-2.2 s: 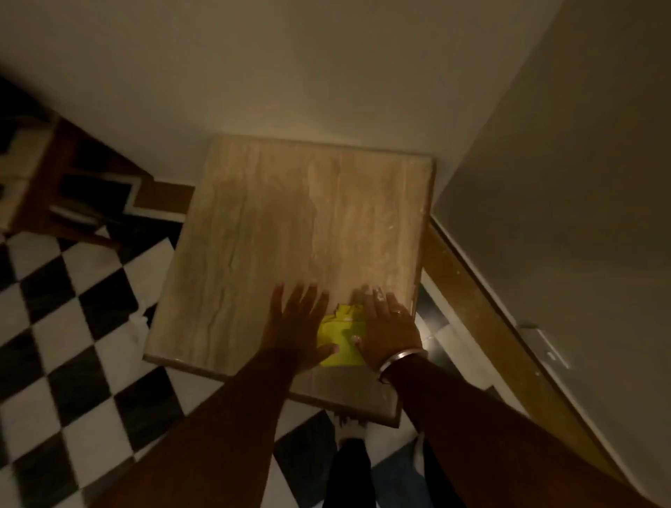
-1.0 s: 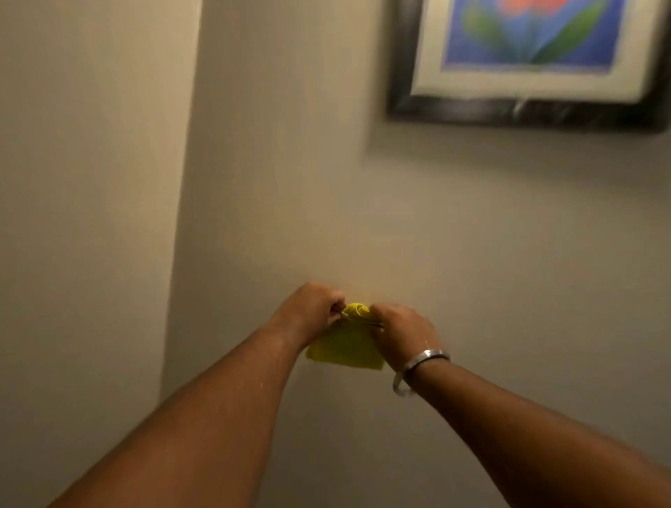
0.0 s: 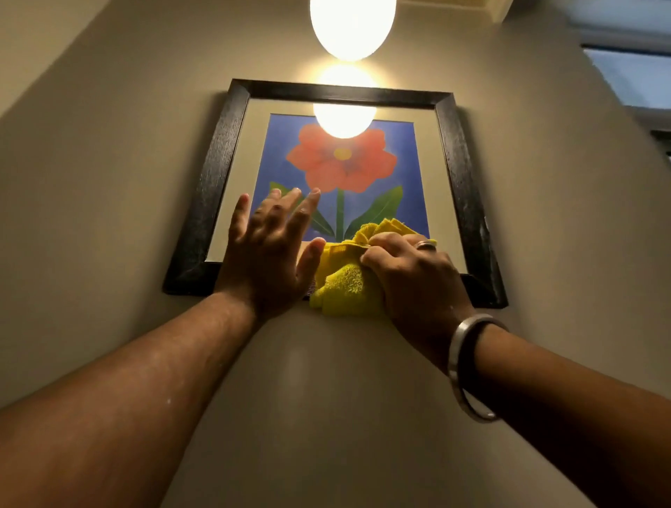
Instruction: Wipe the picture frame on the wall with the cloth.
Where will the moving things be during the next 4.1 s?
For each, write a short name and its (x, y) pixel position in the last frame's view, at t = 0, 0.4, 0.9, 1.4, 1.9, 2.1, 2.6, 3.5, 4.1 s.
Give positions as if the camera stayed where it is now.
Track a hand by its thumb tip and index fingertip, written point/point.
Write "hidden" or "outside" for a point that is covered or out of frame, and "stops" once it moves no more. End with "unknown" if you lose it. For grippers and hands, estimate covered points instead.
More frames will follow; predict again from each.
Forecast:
yellow cloth: (362, 267) (411, 264) (392, 276) (413, 287) (356, 276) (353, 259) (342, 274) (434, 279) (471, 288)
left hand: (322, 243)/(311, 194) (301, 248)/(301, 182) (299, 248)/(296, 182) (299, 255)/(298, 200) (287, 277)/(294, 214) (283, 281)/(286, 213) (283, 279)/(284, 213) (287, 284)/(295, 221) (297, 294)/(305, 232)
right hand: (369, 272)/(370, 260) (403, 298)/(411, 261) (397, 306)/(395, 276) (412, 324)/(401, 293) (354, 303)/(346, 275) (345, 299)/(339, 272) (334, 308)/(330, 281) (421, 316)/(411, 271) (494, 316)/(465, 255)

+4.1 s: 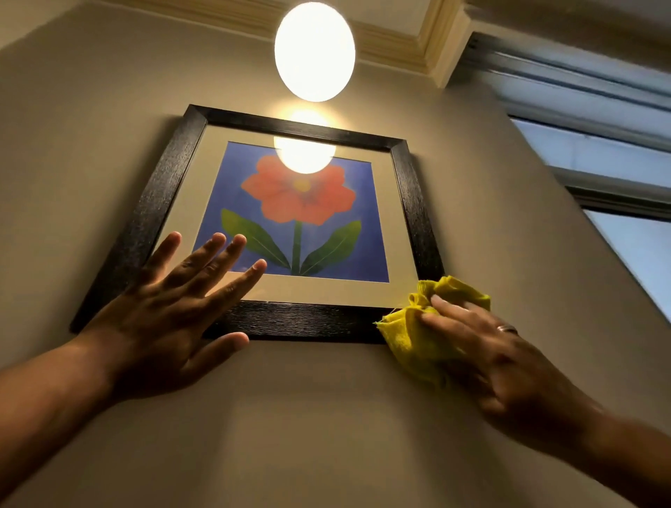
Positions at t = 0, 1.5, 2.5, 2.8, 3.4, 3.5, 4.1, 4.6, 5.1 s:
yellow cloth: (428, 325) (391, 217) (393, 307) (401, 290) (412, 322) (401, 274) (414, 330) (385, 318) (377, 314)
left hand: (244, 332)/(256, 263) (242, 337)/(247, 259) (243, 331)/(249, 254) (234, 335)/(241, 263) (243, 337)/(249, 257) (244, 335)/(249, 256) (242, 337)/(244, 257) (153, 373)/(167, 264) (150, 381)/(157, 257)
right hand: (451, 354)/(422, 290) (406, 238)/(397, 193) (408, 332)/(394, 275) (421, 282)/(401, 229) (424, 334)/(404, 287) (417, 284)/(401, 240) (406, 380)/(399, 309) (342, 339)/(362, 286) (359, 334)/(381, 292)

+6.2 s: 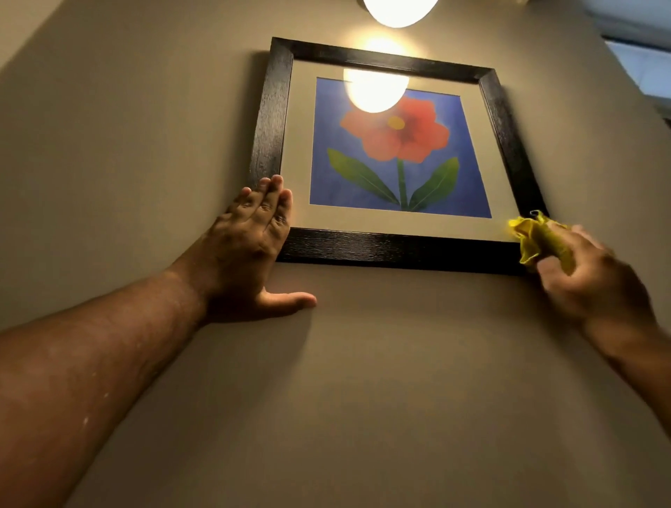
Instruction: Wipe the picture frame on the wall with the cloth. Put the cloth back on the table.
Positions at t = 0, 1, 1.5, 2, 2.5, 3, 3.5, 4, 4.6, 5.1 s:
yellow cloth: (543, 243) (481, 176) (503, 190) (536, 249) (486, 234) (473, 133) (536, 268) outside hidden hidden
left hand: (317, 295)/(286, 190) (388, 243)/(322, 173) (384, 244)/(343, 178) (383, 245)/(339, 180) (362, 238)/(336, 177) (362, 241)/(334, 181) (363, 243)/(330, 188) outside unknown
right hand: (534, 255)/(537, 221) (484, 182)/(480, 141) (507, 209)/(503, 164) (548, 271)/(528, 226) (498, 255)/(481, 204) (473, 152)/(469, 117) (549, 304)/(517, 246) outside unknown

